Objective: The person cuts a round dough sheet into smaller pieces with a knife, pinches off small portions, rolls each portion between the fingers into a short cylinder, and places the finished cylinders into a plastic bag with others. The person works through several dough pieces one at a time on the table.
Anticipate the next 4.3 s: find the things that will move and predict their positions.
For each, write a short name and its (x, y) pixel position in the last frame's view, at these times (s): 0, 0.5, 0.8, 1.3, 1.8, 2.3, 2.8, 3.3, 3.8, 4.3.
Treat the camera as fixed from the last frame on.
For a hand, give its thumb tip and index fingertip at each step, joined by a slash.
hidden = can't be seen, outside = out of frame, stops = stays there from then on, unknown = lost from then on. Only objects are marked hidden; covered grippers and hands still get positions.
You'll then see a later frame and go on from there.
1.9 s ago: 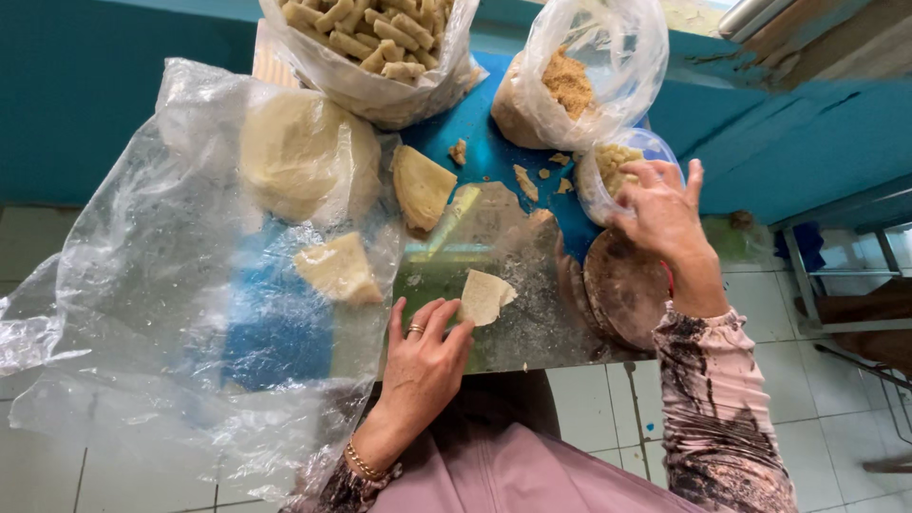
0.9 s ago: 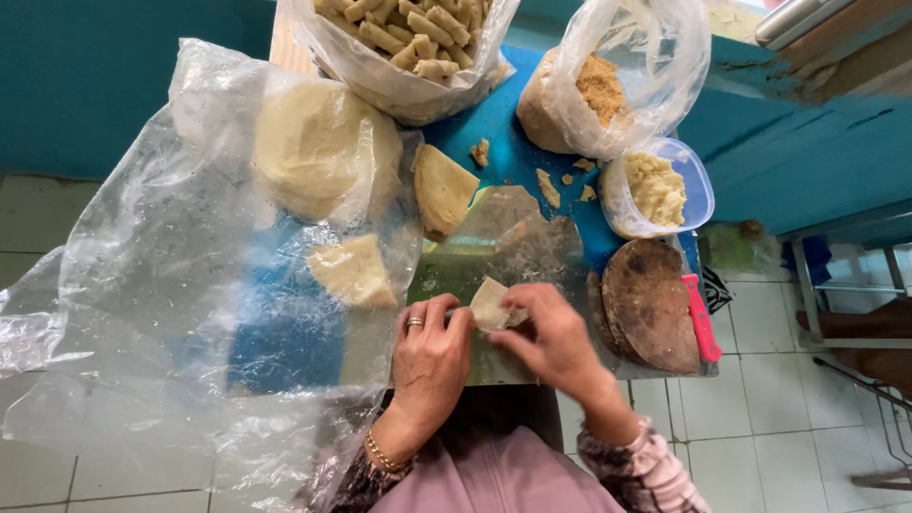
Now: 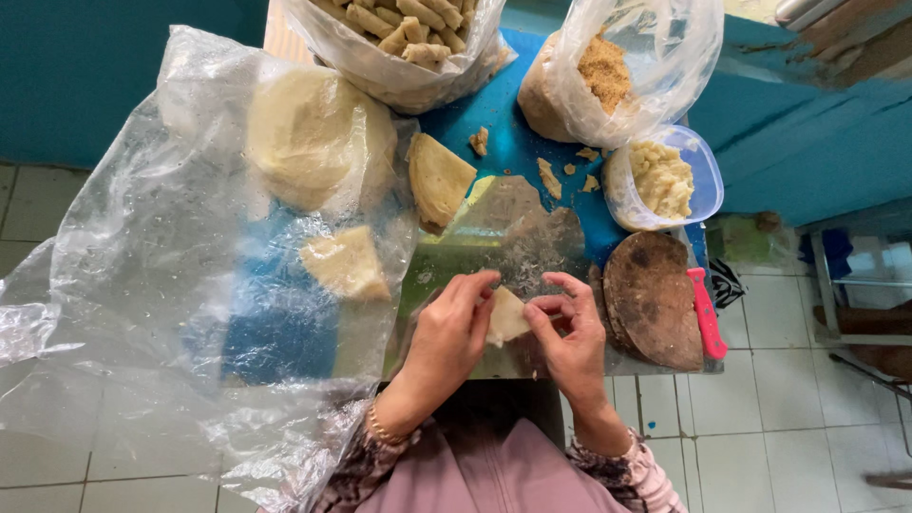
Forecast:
thin dough wrapper wedge: (506, 316) (500, 303) (501, 302) (506, 302) (506, 302) (506, 290) (511, 296) (511, 298) (504, 304) (512, 294)
small dough scrap with brown filling: (479, 141) (479, 141) (479, 141) (479, 141) hidden hidden hidden hidden (509, 313) hidden
left hand: (489, 305)/(493, 279) (475, 321)/(485, 296) (471, 322)/(481, 295) (469, 315)/(472, 297) (470, 316)/(470, 303) (506, 328)/(505, 313) (506, 319)/(500, 318) (512, 318)/(502, 315) (483, 329)/(475, 326) (511, 323)/(510, 313)
right hand: (528, 308)/(547, 275) (531, 304)/(500, 276) (534, 294)/(505, 269) (521, 177)/(518, 163) (504, 167)/(512, 165) (520, 316)/(519, 302) (532, 308)/(533, 294) (537, 307)/(540, 292) (527, 323)/(520, 305) (532, 323)/(523, 307)

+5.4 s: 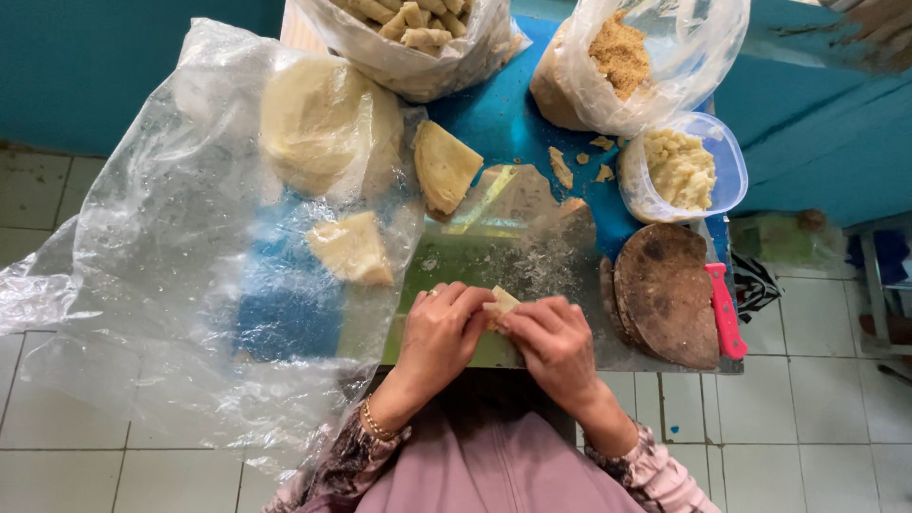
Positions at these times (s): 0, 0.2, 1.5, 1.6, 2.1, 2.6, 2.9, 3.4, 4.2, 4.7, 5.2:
thin dough wrapper wedge: (502, 302) (497, 300) (501, 308) (501, 308) (503, 311) (498, 303) (498, 301) (503, 300) (505, 306) (484, 287) (502, 153)
left hand: (486, 314)/(487, 307) (486, 328)/(495, 313) (488, 326)/(486, 324) (486, 327)/(487, 325) (489, 327)/(487, 327) (489, 323)/(490, 319) (487, 326)/(493, 320) (493, 329)/(501, 310) (482, 314)/(490, 308) (467, 283)/(476, 262) (457, 286)/(463, 269)
right hand: (505, 331)/(503, 320) (505, 317)/(506, 309) (531, 306)/(500, 278) (541, 294)/(508, 269) (558, 312)/(513, 294) (506, 331)/(512, 314) (511, 319)/(515, 298) (509, 319)/(524, 299) (506, 324)/(514, 303) (502, 314)/(509, 283) (535, 155)/(539, 98)

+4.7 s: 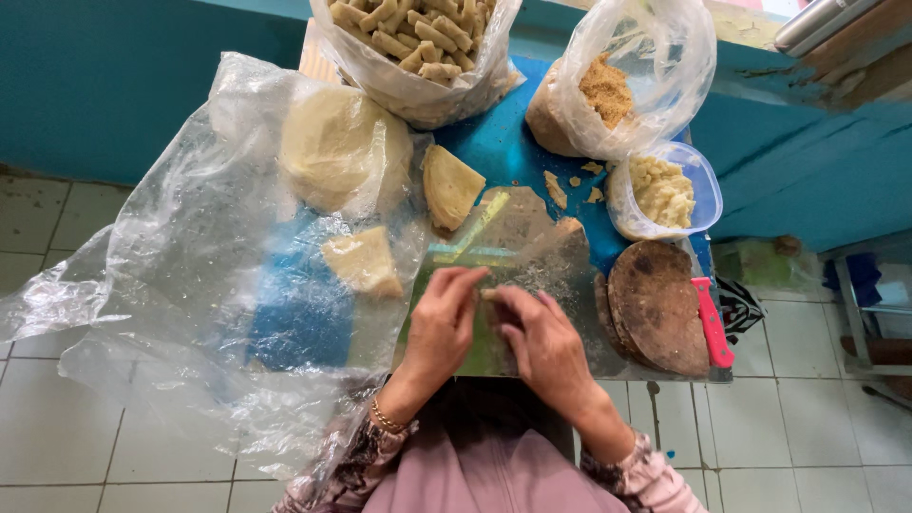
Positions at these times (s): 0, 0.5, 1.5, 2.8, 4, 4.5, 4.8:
thin dough wrapper wedge: (490, 295) (509, 169) hidden hidden hidden hidden hidden
thin dough wrapper wedge: hidden hidden (475, 165) (500, 300) (510, 301) stops
left hand: (473, 293)/(482, 272) (465, 294)/(471, 278) (469, 298)/(475, 285) (488, 326)/(486, 313) (486, 326)/(486, 313) (486, 325)/(489, 314) (483, 320)/(485, 295)
right hand: (507, 322)/(514, 290) (538, 172)/(541, 122) (491, 165)/(496, 142) (508, 322)/(509, 273) (596, 77)/(598, 75) (599, 102)/(596, 102) (605, 93)/(590, 89)

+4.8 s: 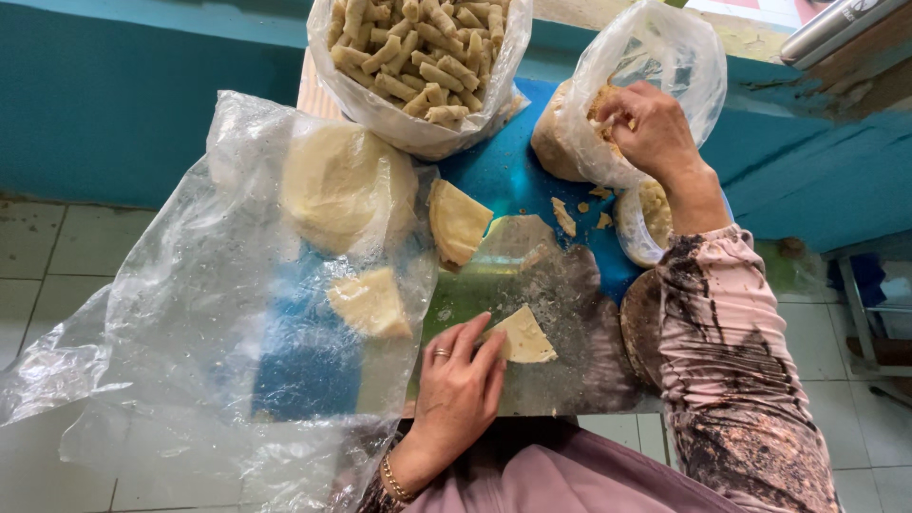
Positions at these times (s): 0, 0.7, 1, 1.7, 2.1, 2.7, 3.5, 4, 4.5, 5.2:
small pale plastic spoon: hidden hidden (611, 137) (604, 133) (626, 186) (540, 337) (662, 149) (613, 143) stops
left hand: (496, 364)/(498, 338) (511, 383)/(509, 356) (511, 383)/(507, 365) (490, 371)/(490, 359) (489, 361)/(490, 345) (514, 360)/(524, 342) (505, 358)/(513, 328) (490, 346)/(484, 336) (494, 347)/(486, 333) (506, 363)/(521, 348)
right hand: (614, 121)/(598, 117) (621, 125)/(622, 124) (615, 120)/(606, 118) (615, 112)/(611, 109) (655, 191)/(647, 185) (572, 351)/(562, 334) (698, 158)/(700, 152) (561, 339)/(571, 330) (539, 359)/(548, 349) (530, 365)/(535, 342)

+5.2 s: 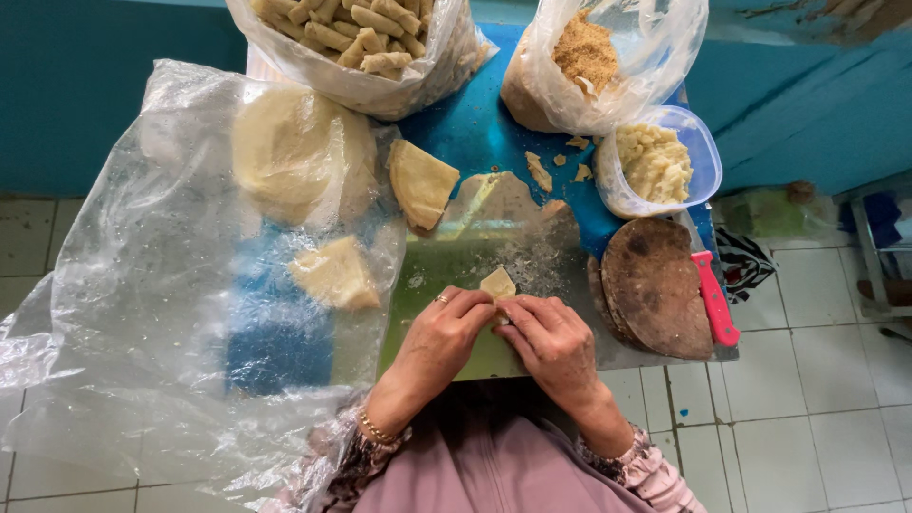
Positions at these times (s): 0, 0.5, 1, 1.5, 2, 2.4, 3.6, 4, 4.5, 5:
thin dough wrapper wedge: (497, 288) (498, 305) (499, 304) (501, 302) (500, 300) (501, 307) hidden hidden hidden hidden
thin dough wrapper wedge: hidden hidden hidden hidden hidden hidden hidden (410, 173) (425, 173) (434, 251)
left hand: (478, 327)/(491, 310) (482, 332)/(489, 327) (485, 307)/(484, 299) (490, 313)/(488, 313) (488, 316)/(497, 307) (494, 318)/(498, 304) (446, 294)/(455, 281) (445, 295)/(453, 279) (446, 293)/(456, 280) (427, 269)/(450, 254)
right hand: (502, 327)/(506, 303) (510, 329)/(509, 324) (502, 333)/(500, 321) (504, 327)/(509, 314) (505, 317)/(513, 301) (508, 309)/(511, 301) unknown

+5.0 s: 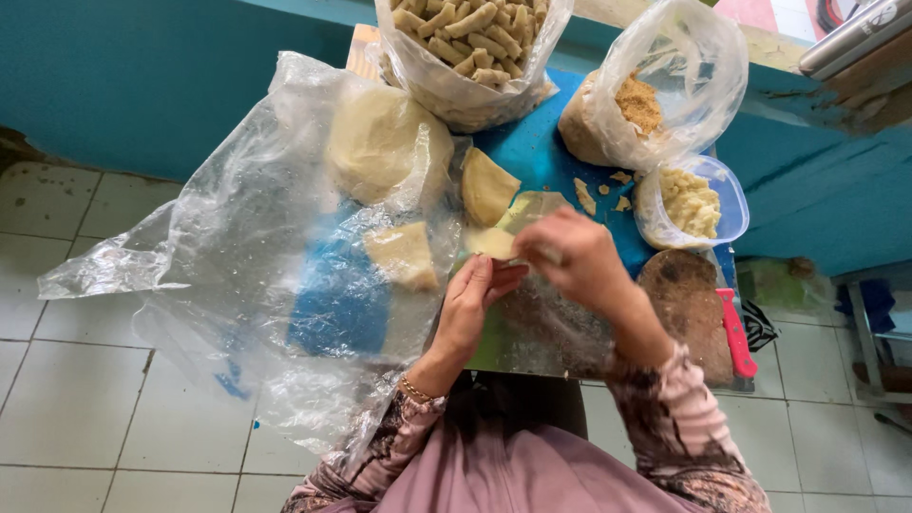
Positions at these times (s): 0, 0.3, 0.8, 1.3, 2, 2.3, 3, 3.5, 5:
thin dough wrapper wedge: (496, 244) (516, 261) (539, 266) (589, 245) (556, 232) stops
thin dough wrapper wedge: hidden hidden hidden (517, 264) (516, 257) (530, 279) (548, 256) stops
thin dough wrapper wedge: hidden hidden hidden (495, 262) (503, 263) (506, 270) (499, 269) (544, 287) (559, 282)
left hand: (485, 260)/(505, 252) (505, 273)/(518, 280) (533, 286)/(540, 275) (506, 276)/(512, 263) (510, 278)/(516, 273) (508, 281)/(517, 277) (494, 283)/(503, 265) (535, 298)/(541, 280) (524, 305)/(540, 280)
right hand: (528, 248)/(526, 238) (525, 291)/(534, 270) (557, 284)/(556, 273) (597, 253)/(589, 238) (527, 281)/(532, 263) (548, 284)/(540, 278) (564, 289)/(551, 263) (562, 301)/(556, 291) (654, 242)/(690, 227)

